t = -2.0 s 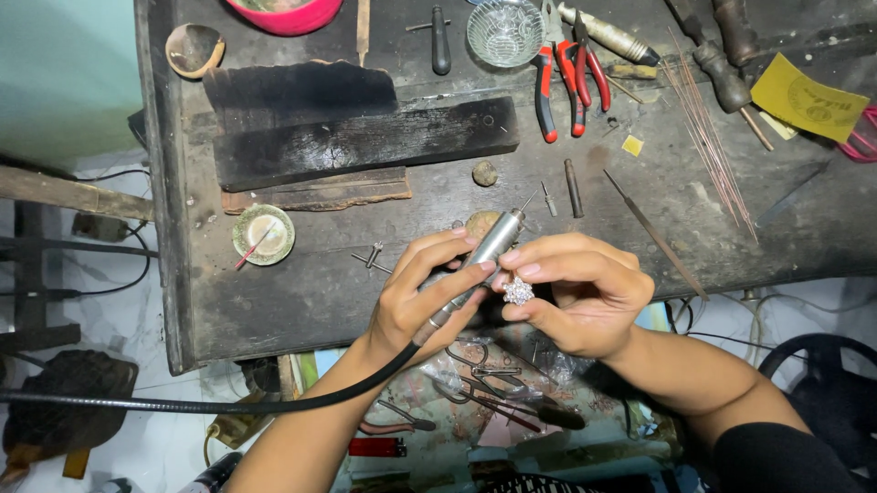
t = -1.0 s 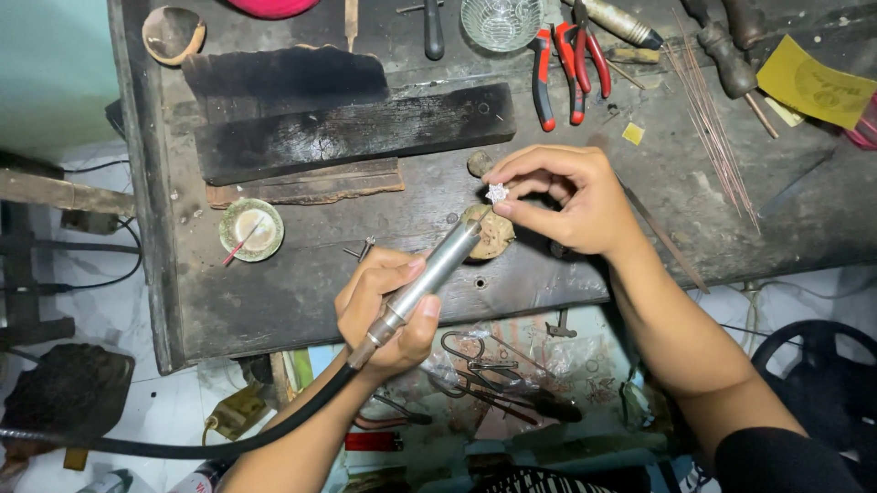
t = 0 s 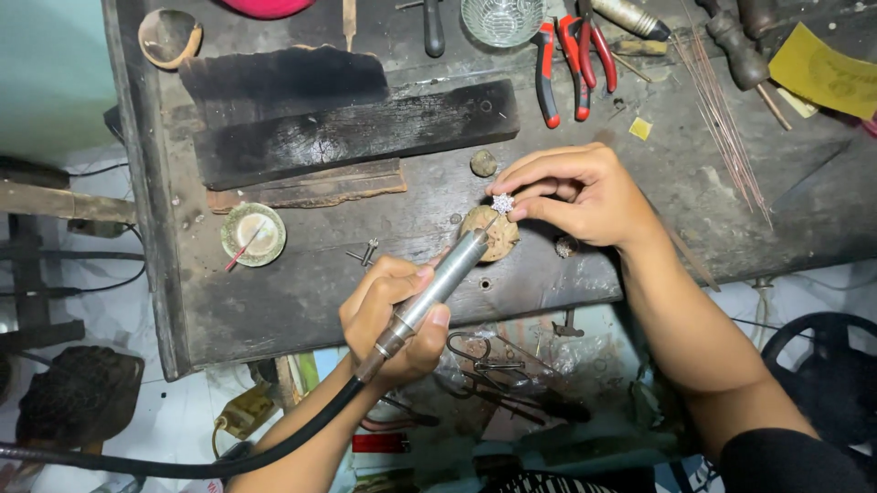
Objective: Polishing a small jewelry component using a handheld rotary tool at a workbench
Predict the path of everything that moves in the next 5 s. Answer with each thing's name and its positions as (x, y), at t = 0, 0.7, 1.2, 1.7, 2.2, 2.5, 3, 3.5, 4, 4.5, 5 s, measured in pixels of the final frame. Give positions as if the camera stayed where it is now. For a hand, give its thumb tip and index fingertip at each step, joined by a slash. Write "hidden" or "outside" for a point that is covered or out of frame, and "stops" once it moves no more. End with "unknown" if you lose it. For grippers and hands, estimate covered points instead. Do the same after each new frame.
silver rotary tool handpiece with black flexible shaft: (430, 293) (431, 297) (431, 295) (428, 284) (435, 266) (427, 251) (455, 305) (425, 288) stops
left hand: (440, 311)/(430, 285) (439, 314)/(427, 288) (440, 306)/(428, 286) (441, 286)/(424, 270) (464, 261)/(444, 255) (460, 245)/(435, 246) (476, 306)/(456, 293) (438, 292)/(425, 279) (439, 297)/(426, 286) stops

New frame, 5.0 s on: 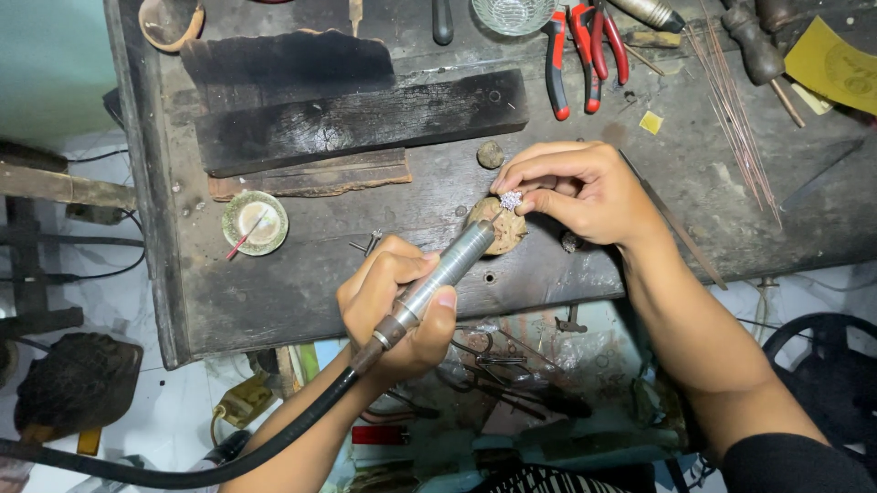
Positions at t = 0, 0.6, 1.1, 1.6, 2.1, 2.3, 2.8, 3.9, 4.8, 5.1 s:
silver rotary tool handpiece with black flexible shaft: (433, 286) (434, 285) (426, 285) (422, 279) (411, 280) (383, 257) (376, 254) (427, 290) (451, 286) (473, 276)
left hand: (445, 288)/(432, 278) (447, 286)/(431, 278) (442, 293)/(434, 267) (457, 271)/(445, 247) (443, 275)/(430, 257) (418, 253)/(412, 232) (414, 255)/(397, 231) (477, 263)/(470, 237) (494, 261)/(486, 229) (507, 250)/(503, 223)

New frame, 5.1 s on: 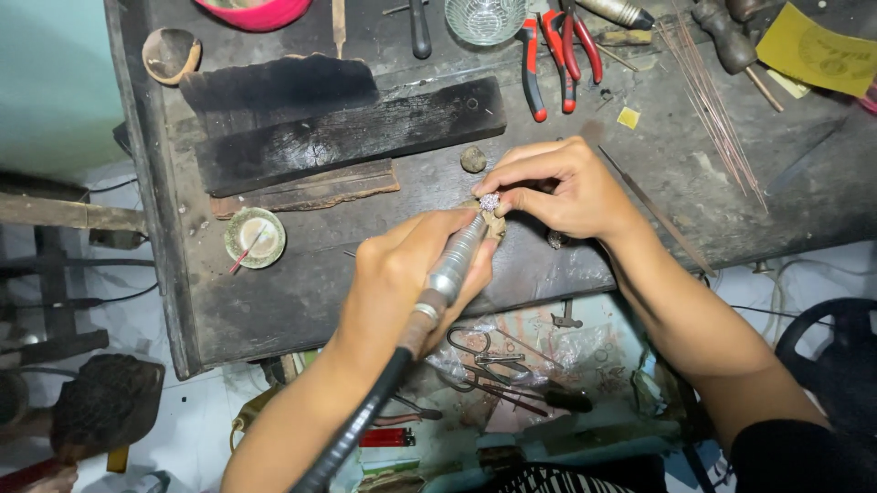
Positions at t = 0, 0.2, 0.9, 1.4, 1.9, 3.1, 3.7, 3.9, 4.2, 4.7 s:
silver rotary tool handpiece with black flexible shaft: (449, 274) (454, 287) (446, 293) (408, 285) (410, 285) (405, 278) (436, 266) (445, 278) (403, 269) (426, 286)
left hand: (480, 248)/(474, 223) (484, 244)/(482, 228) (482, 255)/(469, 239) (451, 261)/(439, 239) (451, 257)/(439, 236) (456, 250)/(442, 227) (480, 237)/(470, 217) (481, 244)/(475, 226) (454, 243)/(442, 223) (467, 254)/(459, 237)

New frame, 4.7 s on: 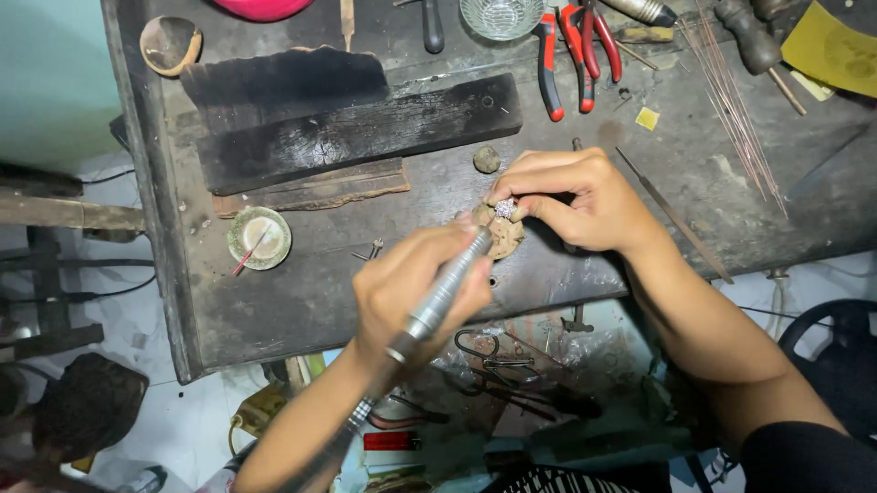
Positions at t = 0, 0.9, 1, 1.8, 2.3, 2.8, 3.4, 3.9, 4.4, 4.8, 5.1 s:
silver rotary tool handpiece with black flexible shaft: (443, 296) (410, 278) (410, 278) (415, 280) (454, 299) (411, 254) (435, 281) (440, 291) (413, 279) stops
left hand: (486, 263)/(478, 245) (457, 242)/(452, 235) (460, 242)/(454, 233) (466, 243)/(457, 232) (491, 261)/(482, 247) (477, 227)/(463, 213) (481, 252)/(470, 240) (484, 249)/(476, 238) (463, 242)/(455, 235) stops
right hand: (507, 203)/(493, 198) (506, 203)/(496, 200) (508, 204)/(497, 201) (507, 205)/(500, 202) (506, 205)/(502, 204) (506, 205)/(501, 204) (505, 205)/(500, 204) (507, 205)/(498, 201) (502, 217)/(500, 198) (504, 215)/(510, 203) (505, 215)/(514, 211)

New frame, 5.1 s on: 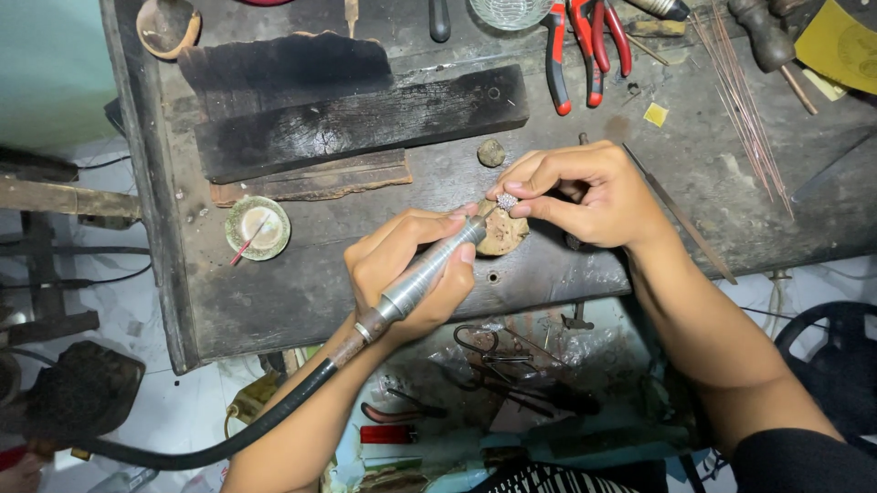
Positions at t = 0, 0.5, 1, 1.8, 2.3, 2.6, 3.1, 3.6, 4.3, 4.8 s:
silver rotary tool handpiece with black flexible shaft: (419, 277) (443, 285) (400, 253) (411, 271) (413, 275) (450, 297) (457, 296) (477, 311) (409, 279) (409, 275)
ring with sparkling stone cluster: (506, 201) (505, 201) (504, 200) (507, 201) (506, 200) (507, 200) (506, 200) (505, 201) (506, 196) (535, 173)
left hand: (471, 240)/(463, 231) (488, 244)/(477, 233) (461, 221)/(455, 214) (465, 233)/(457, 230) (468, 236)/(460, 230) (494, 258)/(477, 246) (502, 251)/(486, 240) (515, 259)/(496, 241) (464, 238)/(456, 231) (462, 246)/(452, 220)
right hand: (509, 209)/(519, 206) (506, 210)/(523, 215) (509, 208)/(518, 206) (505, 208)/(508, 199) (505, 208)/(510, 200) (504, 207)/(512, 205) (507, 207)/(514, 205) (504, 206)/(511, 202) (509, 200)/(503, 189) (532, 199)/(526, 159)

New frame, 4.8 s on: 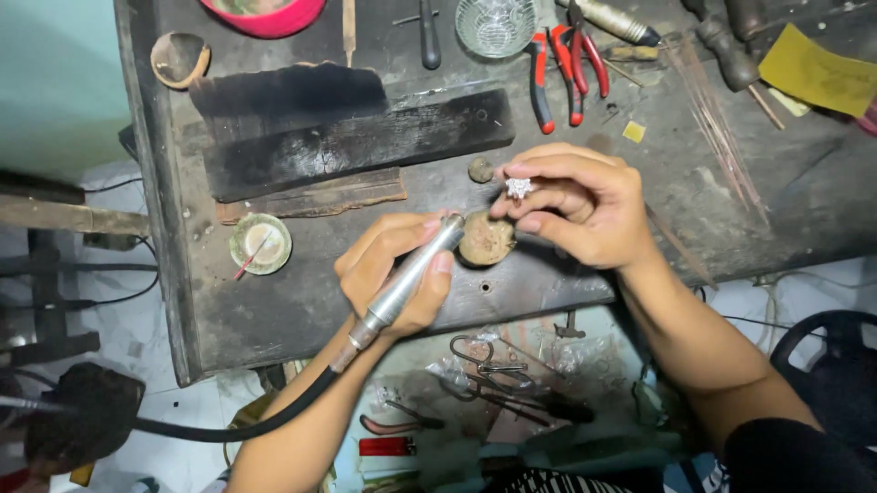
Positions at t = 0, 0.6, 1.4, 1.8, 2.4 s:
silver rotary tool handpiece with black flexible shaft: (403, 283) (419, 277) (340, 313) (205, 482) (258, 380)
ring with sparkling stone cluster: (518, 188) (546, 252) (524, 212) (548, 198) (543, 230)
left hand: (451, 255)/(442, 232) (461, 252)/(451, 230) (373, 286)/(374, 255) (180, 457)/(179, 444) (275, 376)/(270, 376)
right hand: (516, 212)/(509, 175) (543, 283)/(540, 227) (516, 236)/(530, 196) (544, 219)/(551, 185) (523, 241)/(558, 226)

